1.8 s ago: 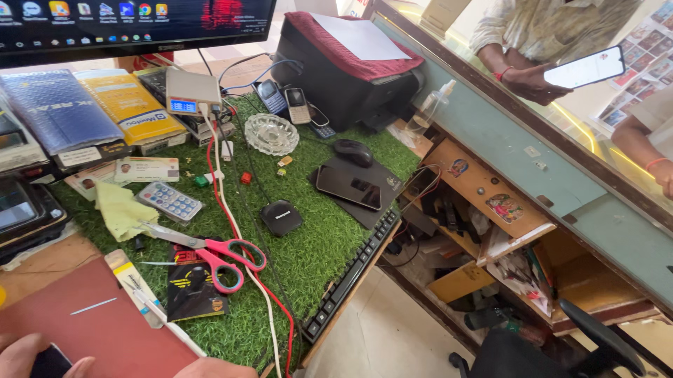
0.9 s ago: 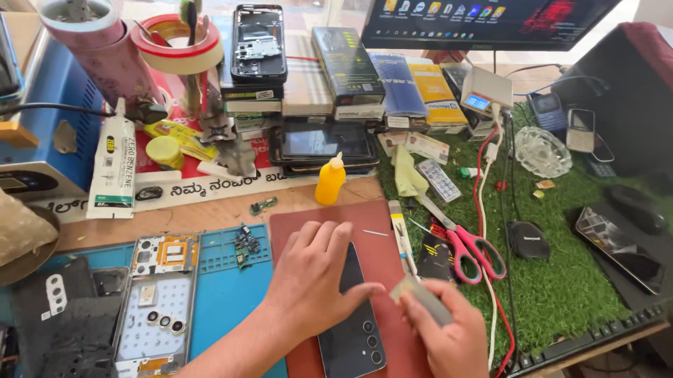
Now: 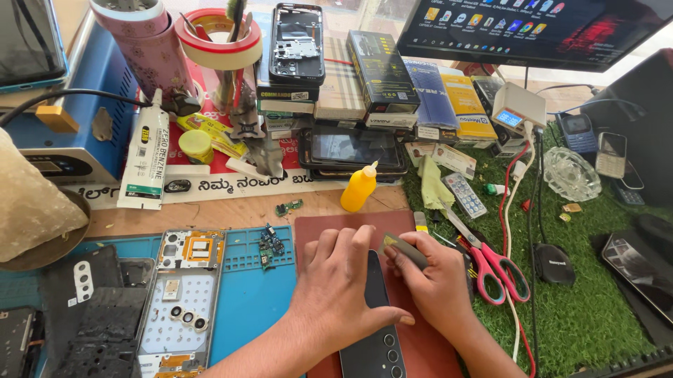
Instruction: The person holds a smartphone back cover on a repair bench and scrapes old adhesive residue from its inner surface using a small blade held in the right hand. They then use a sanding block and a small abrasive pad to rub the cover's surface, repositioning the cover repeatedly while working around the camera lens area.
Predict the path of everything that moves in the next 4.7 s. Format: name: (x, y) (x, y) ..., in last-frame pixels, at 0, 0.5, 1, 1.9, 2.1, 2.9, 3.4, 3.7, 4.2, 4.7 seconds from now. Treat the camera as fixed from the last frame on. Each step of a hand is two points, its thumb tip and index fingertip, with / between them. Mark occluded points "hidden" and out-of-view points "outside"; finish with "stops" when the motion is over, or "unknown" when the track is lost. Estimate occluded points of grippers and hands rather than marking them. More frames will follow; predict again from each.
dark blue smartphone: (368, 323) (368, 324) (368, 325) (379, 337) (370, 347) (369, 341) (384, 339) (395, 342) (393, 334) (393, 335)
small gray card with yellow tape: (405, 251) (403, 252) (399, 257) (501, 273) (501, 327) (461, 257) (499, 353) (482, 377) (474, 372) (477, 369)
thin clear plastic sliver: (458, 342) (458, 342) (458, 342) (458, 342) (458, 342) (435, 284) (426, 294) stops
left hand: (406, 322)/(369, 227) (405, 322)/(373, 225) (404, 324)/(372, 225) (399, 345)/(404, 270) (379, 368)/(403, 293) outside/(413, 308) outside/(431, 303) outside/(440, 302) outside/(427, 318) (420, 377)/(418, 305)
right hand: (393, 250)/(394, 249) (392, 253)/(393, 247) (392, 258)/(389, 246) (489, 269)/(487, 257) (487, 319)/(492, 292) (448, 282)/(451, 269) (495, 355)/(496, 320) (473, 375)/(469, 362) (461, 370)/(458, 369) (464, 366)/(459, 365)

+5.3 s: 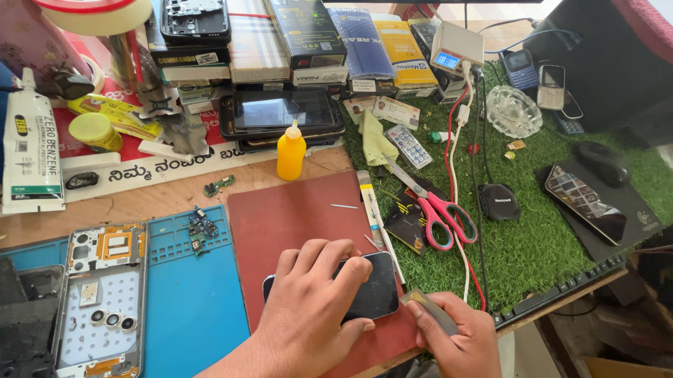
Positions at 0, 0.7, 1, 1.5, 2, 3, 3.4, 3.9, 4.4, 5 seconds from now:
small gray card with yellow tape: (429, 311) (430, 312) (429, 311) (424, 316) (441, 313) (428, 303) (428, 301) (424, 299) (386, 320) (376, 316)
left hand: (367, 331)/(364, 270) (366, 329)/(360, 268) (366, 329)/(360, 270) (363, 327)/(359, 269) (363, 322)/(355, 264) (367, 328)/(374, 311) (373, 319)/(370, 310) (371, 319)/(380, 303) (377, 316)/(370, 305) (371, 307)/(364, 297)
right hand: (415, 309)/(413, 307) (415, 308)/(413, 303) (415, 308)/(413, 303) (412, 311)/(413, 297) (427, 308)/(426, 299) (423, 313)/(411, 294) (425, 311)/(415, 309) (423, 309)/(416, 300) (390, 344)/(390, 321) (444, 234)/(456, 223)

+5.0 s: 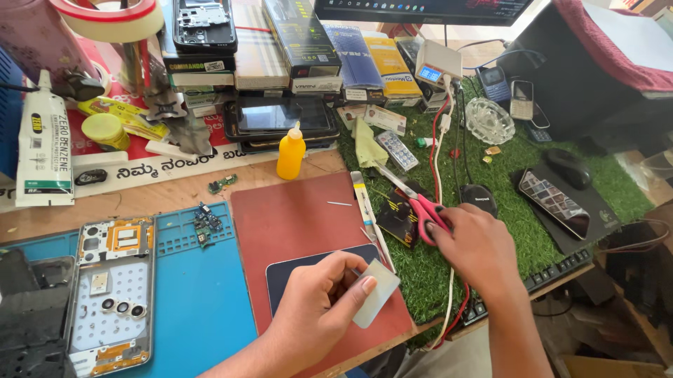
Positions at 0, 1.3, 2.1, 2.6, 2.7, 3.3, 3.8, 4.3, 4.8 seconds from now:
small gray card with yellow tape: (374, 293) (400, 321) (368, 291) (369, 301) (369, 302) (367, 303) (391, 319) (382, 331) (369, 316)
pink-handled scissors: (421, 204) (467, 294) (384, 344) (383, 347) (382, 348) (378, 347) (449, 326) (466, 315) (402, 369)
left hand: (370, 284)/(363, 277) (393, 349)/(388, 323) (372, 287)/(380, 291) (376, 294)/(380, 297) (375, 295)/(379, 298) (373, 296)/(378, 300) (376, 330)/(398, 302) (399, 345)/(398, 306) (387, 311)/(382, 314)
right hand: (432, 225)/(442, 215) (418, 322)/(427, 304) (377, 368)/(378, 361) (378, 369)/(376, 364) (376, 369)/(374, 363) (367, 366)/(370, 356) (423, 349)/(399, 347) (405, 346)/(420, 322) outside

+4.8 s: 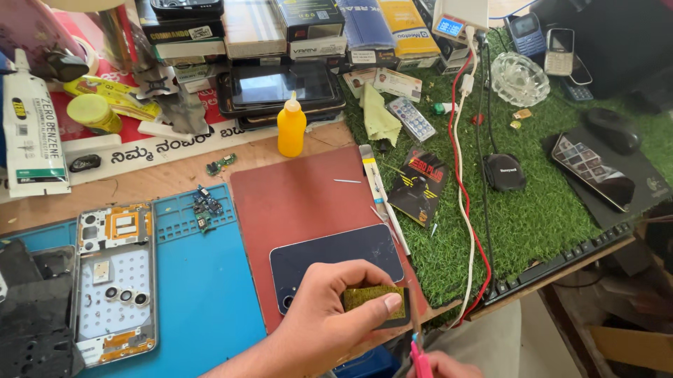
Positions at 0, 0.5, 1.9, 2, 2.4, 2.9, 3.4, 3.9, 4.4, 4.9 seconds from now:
small gray card with yellow tape: (376, 306) (374, 301) (368, 285) (368, 286) (367, 286) (367, 284) (387, 303) (432, 326) (466, 289) (432, 275)
pink-handled scissors: (417, 347) (411, 352) (488, 240) (469, 222) (444, 194) (434, 200) stops
left hand: (396, 301)/(391, 303) (394, 297)/(392, 302) (382, 283)/(392, 256) (385, 282)/(393, 265) (381, 281)/(391, 266) (380, 280)/(391, 263) (386, 292)/(392, 273) (394, 303)/(394, 300) (382, 308)/(375, 238) (369, 291)/(363, 223)
right hand: (415, 376)/(413, 364) (406, 373)/(406, 360) (466, 287)/(477, 262) (459, 264)/(474, 252) (440, 223)/(463, 226) (442, 229)/(441, 214) (427, 294)/(430, 269) (448, 334)/(445, 304) (449, 283)/(450, 274) (417, 271)/(421, 262)

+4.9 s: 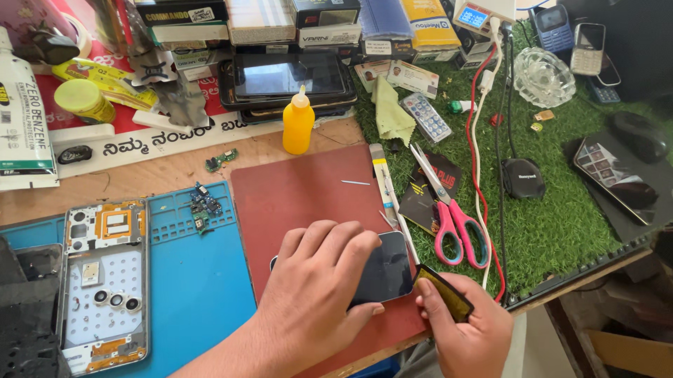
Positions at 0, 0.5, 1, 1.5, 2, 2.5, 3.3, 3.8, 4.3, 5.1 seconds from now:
small gray card with yellow tape: (443, 292) (444, 295) (436, 304) (436, 297) (440, 291) (443, 287) stops
left hand: (375, 312)/(372, 239) (373, 313)/(375, 245) (372, 312)/(371, 245) (374, 309)/(365, 248) (374, 309)/(363, 248) (372, 310)/(361, 248) (372, 311)/(362, 245) stops

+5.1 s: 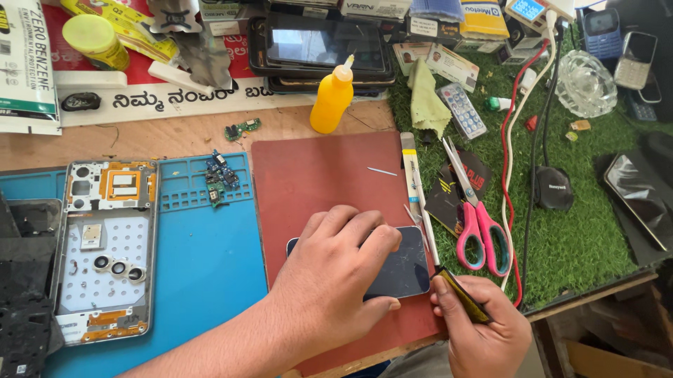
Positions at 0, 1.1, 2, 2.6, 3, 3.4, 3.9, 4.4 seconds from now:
dark blue smartphone: (360, 265) (365, 264) (379, 281) (377, 282) (374, 284) (373, 285) (372, 289) (362, 298)
small gray card with yellow tape: (463, 296) (473, 315) (468, 349) (465, 352) (468, 350) (479, 337) (499, 326) (517, 327)
left hand: (390, 311)/(392, 239) (389, 306)/(396, 249) (396, 324)/(413, 261) (396, 325)/(411, 264) (390, 325)/(410, 263) (387, 329)/(409, 263) (356, 174)/(339, 156) (368, 350)/(405, 258)
right hand: (442, 285)/(447, 283) (457, 303)/(468, 307) (448, 341)/(476, 326) (446, 344)/(474, 329) (448, 341)/(470, 327) (476, 340)/(504, 324) (518, 327)/(529, 308) (522, 329)/(488, 306)

